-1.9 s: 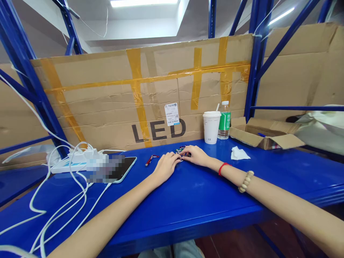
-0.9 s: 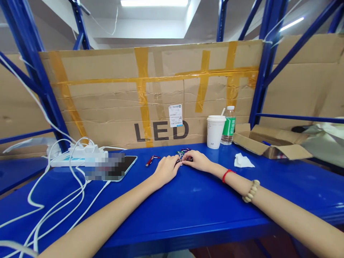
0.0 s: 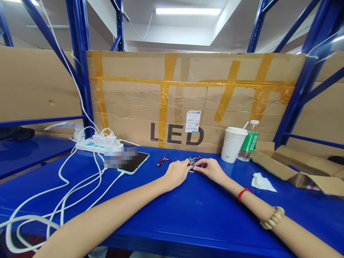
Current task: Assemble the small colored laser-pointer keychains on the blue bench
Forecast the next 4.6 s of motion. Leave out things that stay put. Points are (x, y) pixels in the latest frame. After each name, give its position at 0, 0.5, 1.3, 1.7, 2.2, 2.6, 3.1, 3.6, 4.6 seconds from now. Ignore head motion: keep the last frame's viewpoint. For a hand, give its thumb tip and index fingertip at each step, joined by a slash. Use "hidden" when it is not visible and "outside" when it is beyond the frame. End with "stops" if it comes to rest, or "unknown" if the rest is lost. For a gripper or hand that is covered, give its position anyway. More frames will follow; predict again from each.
left hand: (192, 166)/(189, 166) (193, 166)/(188, 163) (193, 165)/(192, 168) (192, 165)/(193, 165) (193, 168)/(197, 170) (194, 171)/(199, 169) (193, 169)/(196, 167) (192, 168)/(194, 167) (193, 166)/(197, 163)
right hand: (194, 168)/(194, 167) (194, 165)/(194, 164) (194, 161)/(192, 158) (194, 162)/(191, 160) (195, 169)/(196, 168) (194, 172)/(199, 173) (194, 168)/(200, 172) (193, 167)/(197, 171) (194, 163)/(198, 167)

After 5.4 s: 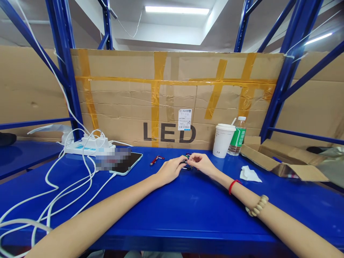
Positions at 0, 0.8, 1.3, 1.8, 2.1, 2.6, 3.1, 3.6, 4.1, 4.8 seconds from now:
left hand: (186, 164)/(190, 160) (184, 162)/(188, 161) (185, 168)/(186, 166) (184, 165)/(185, 164) (184, 164)/(186, 164) (182, 160)/(185, 160) (184, 165)/(187, 165) (185, 167)/(189, 165) (184, 166)/(188, 163) (181, 161)/(182, 159)
right hand: (186, 161)/(190, 163) (187, 164)/(185, 161) (188, 168)/(190, 169) (186, 163)/(190, 166) (185, 162)/(188, 165) (186, 160)/(184, 156) (188, 164)/(188, 164) (187, 167)/(192, 169) (187, 165)/(191, 167) (192, 155)/(193, 160)

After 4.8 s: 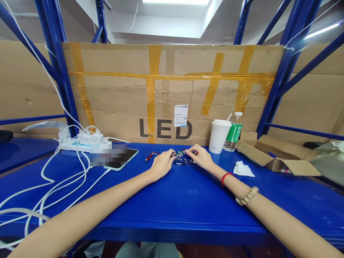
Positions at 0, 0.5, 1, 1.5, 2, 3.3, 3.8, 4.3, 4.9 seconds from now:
black laser-pointer keychain: (173, 155) (173, 155) (172, 155) (174, 154) (176, 161) stops
left hand: (175, 156)/(176, 155) (176, 157)/(175, 155) (174, 155)/(173, 154) (176, 156)/(175, 154) (180, 160)/(177, 157) (179, 163)/(176, 159) stops
right hand: (186, 151)/(188, 155) (188, 152)/(187, 151) (186, 151)/(187, 154) (187, 155)/(194, 160) (184, 155)/(191, 162) (185, 160)/(185, 161) (184, 162)/(183, 160) (184, 163)/(182, 160) (184, 160)/(183, 159)

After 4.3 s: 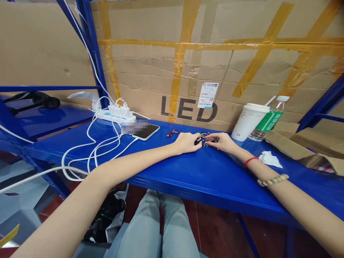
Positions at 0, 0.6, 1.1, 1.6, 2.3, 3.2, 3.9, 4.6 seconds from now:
black laser-pointer keychain: (198, 140) (198, 141) (198, 141) (198, 138) (200, 133) stops
green laser-pointer keychain: (214, 140) (215, 140) (206, 134) (207, 134) (212, 133) (210, 137) stops
left hand: (202, 142)/(199, 139) (201, 142)/(200, 139) (201, 142)/(199, 139) (203, 139)/(203, 136) (201, 135)/(206, 133) (201, 139)/(203, 139) stops
right hand: (205, 143)/(203, 140) (206, 140)/(204, 139) (207, 135)/(205, 135) (206, 132)/(203, 133) (205, 134)/(203, 134) (206, 139)/(205, 141) (204, 137)/(206, 140) (203, 137)/(206, 140)

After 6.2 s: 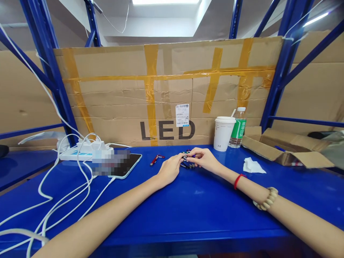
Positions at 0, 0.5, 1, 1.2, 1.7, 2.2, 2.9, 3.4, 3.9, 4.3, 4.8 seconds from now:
green laser-pointer keychain: (192, 156) (193, 159) (193, 160) (192, 159) (200, 157) hidden hidden hidden hidden hidden hidden
left hand: (182, 160)/(188, 157) (185, 163)/(188, 162) (185, 163)/(188, 162) (185, 162)/(187, 162) (186, 161)/(184, 158) (190, 166)/(188, 161) (189, 165)/(187, 162) (189, 164)/(189, 160) (188, 164)/(188, 160) stops
right hand: (187, 159)/(187, 159) (188, 163)/(190, 163) (187, 163)/(191, 165) (186, 159)/(192, 163) (191, 158)/(196, 160) (190, 154)/(195, 159) (189, 161)/(191, 163) stops

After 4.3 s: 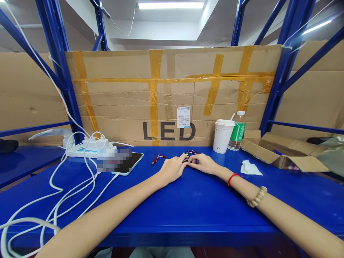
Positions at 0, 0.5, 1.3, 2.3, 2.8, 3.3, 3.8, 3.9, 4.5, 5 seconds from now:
right hand: (188, 163)/(190, 165) (188, 161)/(190, 164) (188, 162)/(189, 163) (187, 156)/(185, 156) (187, 155)/(185, 155) (185, 157)/(185, 156) stops

